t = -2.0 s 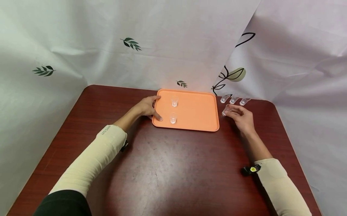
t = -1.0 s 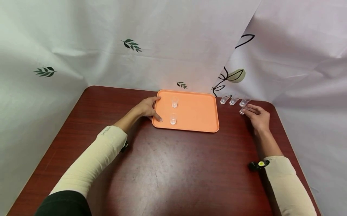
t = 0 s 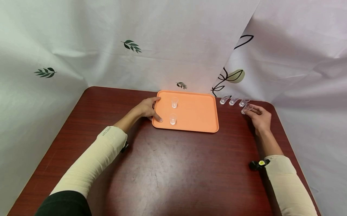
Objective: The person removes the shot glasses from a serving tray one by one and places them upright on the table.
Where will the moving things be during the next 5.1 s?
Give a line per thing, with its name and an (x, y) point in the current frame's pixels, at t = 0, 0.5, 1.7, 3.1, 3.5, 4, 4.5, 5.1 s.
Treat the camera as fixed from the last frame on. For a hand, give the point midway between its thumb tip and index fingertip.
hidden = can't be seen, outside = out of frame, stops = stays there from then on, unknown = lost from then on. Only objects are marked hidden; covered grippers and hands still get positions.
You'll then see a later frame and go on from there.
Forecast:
right hand: (246, 108) (248, 110) (233, 113) (201, 106) (192, 105) (180, 104) (173, 101) (171, 102)

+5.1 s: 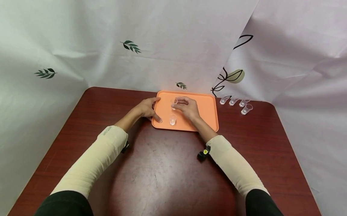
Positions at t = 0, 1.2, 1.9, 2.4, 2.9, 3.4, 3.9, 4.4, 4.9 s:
clear shot glass: (174, 104) (181, 108) (191, 109) (200, 110) (212, 109) (223, 106) (230, 107) (235, 108) (235, 108)
right hand: (171, 102) (178, 105) (188, 105) (198, 106) (211, 105) (224, 103) (230, 104) (236, 104) (237, 106)

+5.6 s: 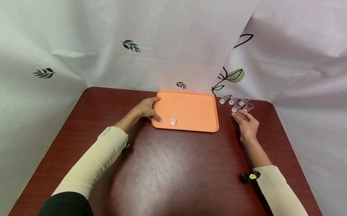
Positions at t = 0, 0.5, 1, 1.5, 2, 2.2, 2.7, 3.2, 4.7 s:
clear shot glass: (173, 119) (173, 119) (173, 119) (173, 119) (173, 119) (173, 119) (177, 117) (195, 113) (225, 107)
right hand: (235, 111) (226, 108) (206, 108) (185, 114) (172, 116) (170, 117) (173, 116) (193, 110) (226, 103)

